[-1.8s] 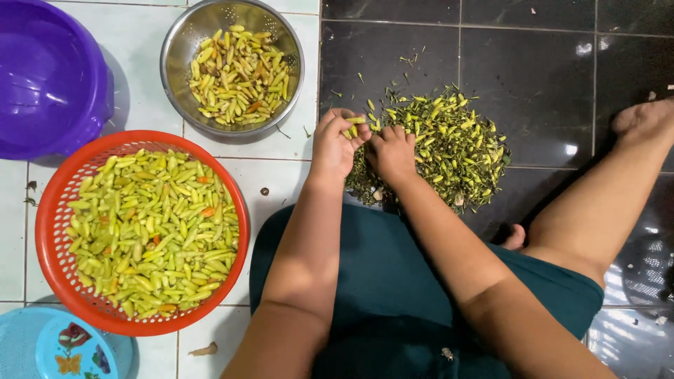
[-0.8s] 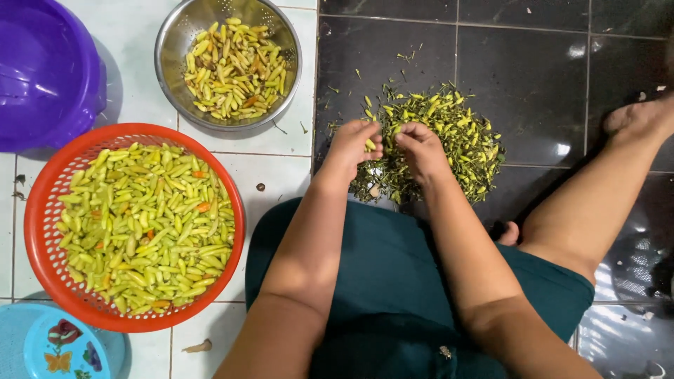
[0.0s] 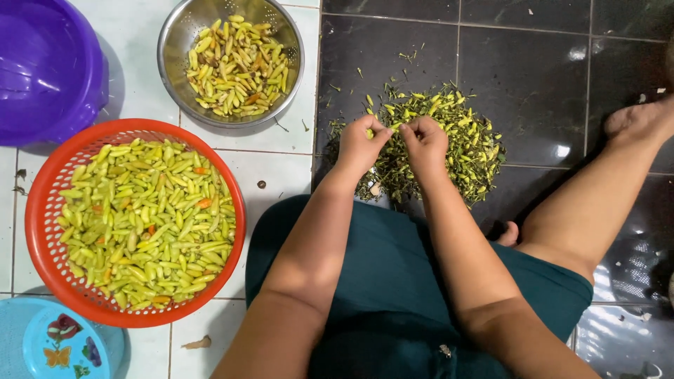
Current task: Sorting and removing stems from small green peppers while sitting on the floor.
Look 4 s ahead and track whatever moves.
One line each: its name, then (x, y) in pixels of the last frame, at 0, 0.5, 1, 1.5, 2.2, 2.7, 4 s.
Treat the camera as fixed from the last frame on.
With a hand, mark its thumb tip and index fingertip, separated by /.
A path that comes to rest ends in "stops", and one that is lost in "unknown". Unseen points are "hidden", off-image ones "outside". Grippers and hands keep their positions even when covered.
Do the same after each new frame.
small green pepper: hidden hidden hidden hidden (381, 137) (383, 131) (376, 122)
left hand: (389, 131)/(385, 134) (364, 114)/(364, 114) (383, 128)/(381, 134) (380, 123)/(380, 129) (362, 114)/(362, 119) (378, 127)/(378, 130) (369, 114)/(367, 118)
right hand: (402, 126)/(405, 135) (378, 150)/(386, 144) (392, 140)/(397, 133) (401, 125)/(403, 132) (386, 140)/(392, 139) (388, 130)/(394, 135) (384, 123)/(387, 128)

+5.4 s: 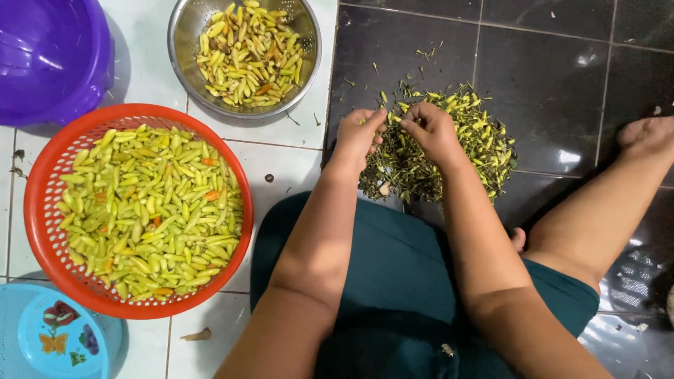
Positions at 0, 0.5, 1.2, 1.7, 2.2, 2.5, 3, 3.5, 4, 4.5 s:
handful of small green peppers: (363, 122) (368, 121) (363, 128) (363, 122) (363, 123) (362, 126) (364, 121) (371, 125) (377, 124) (378, 125)
left hand: (381, 110)/(381, 117) (389, 119)/(385, 121) (360, 110)/(359, 104) (349, 101)/(364, 103) (342, 99)/(365, 105) (348, 100)/(360, 106) (348, 98)/(368, 99) (368, 98)/(379, 103) (398, 117)/(394, 118) (397, 118)/(396, 119)
right hand: (403, 123)/(408, 126) (398, 128)/(403, 130) (389, 95)/(395, 94) (409, 95)/(404, 84) (404, 87)/(405, 88) (390, 114)/(395, 110) (409, 113)/(414, 108) (395, 115)/(400, 110) (396, 115)/(400, 112) (400, 108)/(408, 114)

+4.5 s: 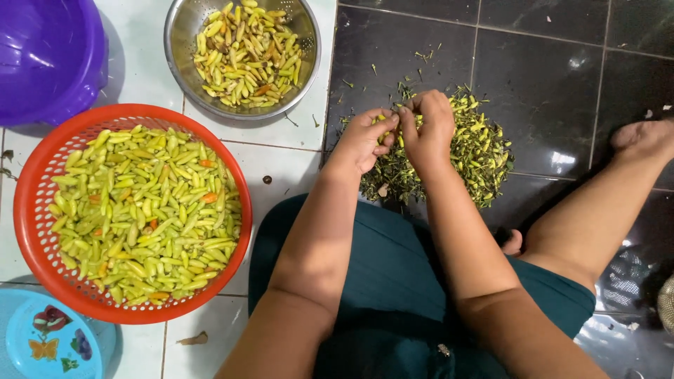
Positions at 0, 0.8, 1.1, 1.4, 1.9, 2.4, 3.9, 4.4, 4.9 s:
handful of small green peppers: (378, 124) (375, 124) (379, 118) (379, 116) (383, 112) (385, 110) hidden hidden hidden
left hand: (397, 117)/(396, 119) (373, 98)/(381, 105) (375, 95)/(382, 100) (374, 95)/(383, 102) (374, 93)/(383, 100) (369, 91)/(377, 98) (173, 179)/(156, 165) (343, 207)/(338, 196) (338, 198)/(330, 188)
right hand: (400, 108)/(409, 115) (385, 126)/(392, 119) (387, 123)/(395, 118) (387, 123)/(394, 118) (394, 118)/(398, 114) (396, 92)/(412, 87) (566, 209)/(578, 203) (595, 195)/(599, 196) (590, 188)/(611, 189)

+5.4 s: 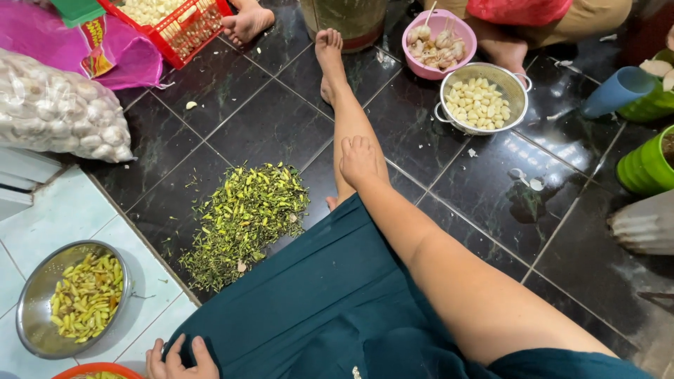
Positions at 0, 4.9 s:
right hand: (345, 153)/(348, 145) (331, 145)/(344, 132)

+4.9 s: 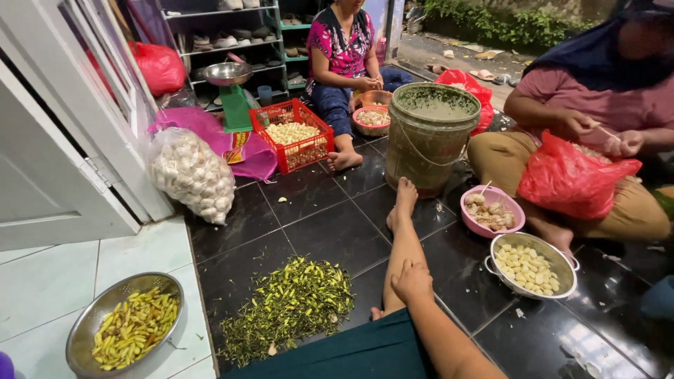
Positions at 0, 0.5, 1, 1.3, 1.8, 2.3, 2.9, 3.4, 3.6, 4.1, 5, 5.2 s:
small green pepper: hidden hidden hidden hidden hidden (307, 327) (284, 345) (282, 343) (277, 342) (250, 337) hidden hidden
right hand: (394, 275)/(409, 267) (414, 188)/(422, 191) (404, 281)/(408, 276) (367, 297)/(372, 292) (299, 333)/(301, 327) (307, 332)/(310, 321) (290, 334)/(287, 336) (288, 342)/(291, 341) (284, 337)/(289, 341) (290, 352)/(292, 344) (281, 333)/(283, 332) (281, 333)/(286, 333)

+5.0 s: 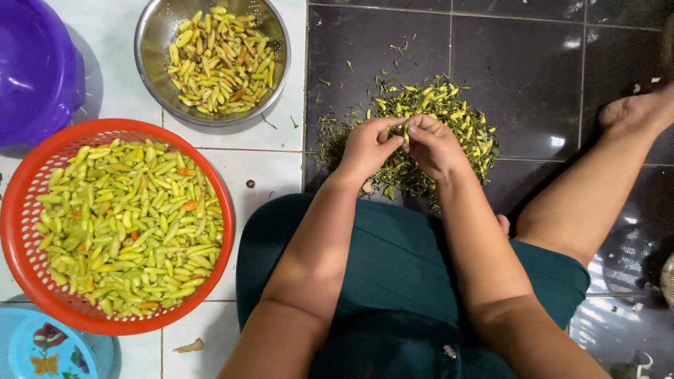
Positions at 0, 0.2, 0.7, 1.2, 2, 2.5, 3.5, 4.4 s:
small green pepper: (405, 136) (404, 133) (395, 127) (373, 110) hidden hidden hidden hidden
left hand: (397, 139)/(401, 122) (400, 138)/(401, 123) (390, 123)/(390, 129) (367, 108)/(366, 116) (376, 116)/(377, 117) (392, 120)/(389, 122) (379, 118)/(382, 121) (364, 99)/(367, 116)
right hand: (407, 127)/(408, 125) (407, 126)/(410, 128) (404, 127)/(408, 129) (406, 120)/(408, 112) (404, 110)/(409, 108) (389, 129)/(396, 131) (399, 95)/(401, 101) (400, 119)/(398, 113)

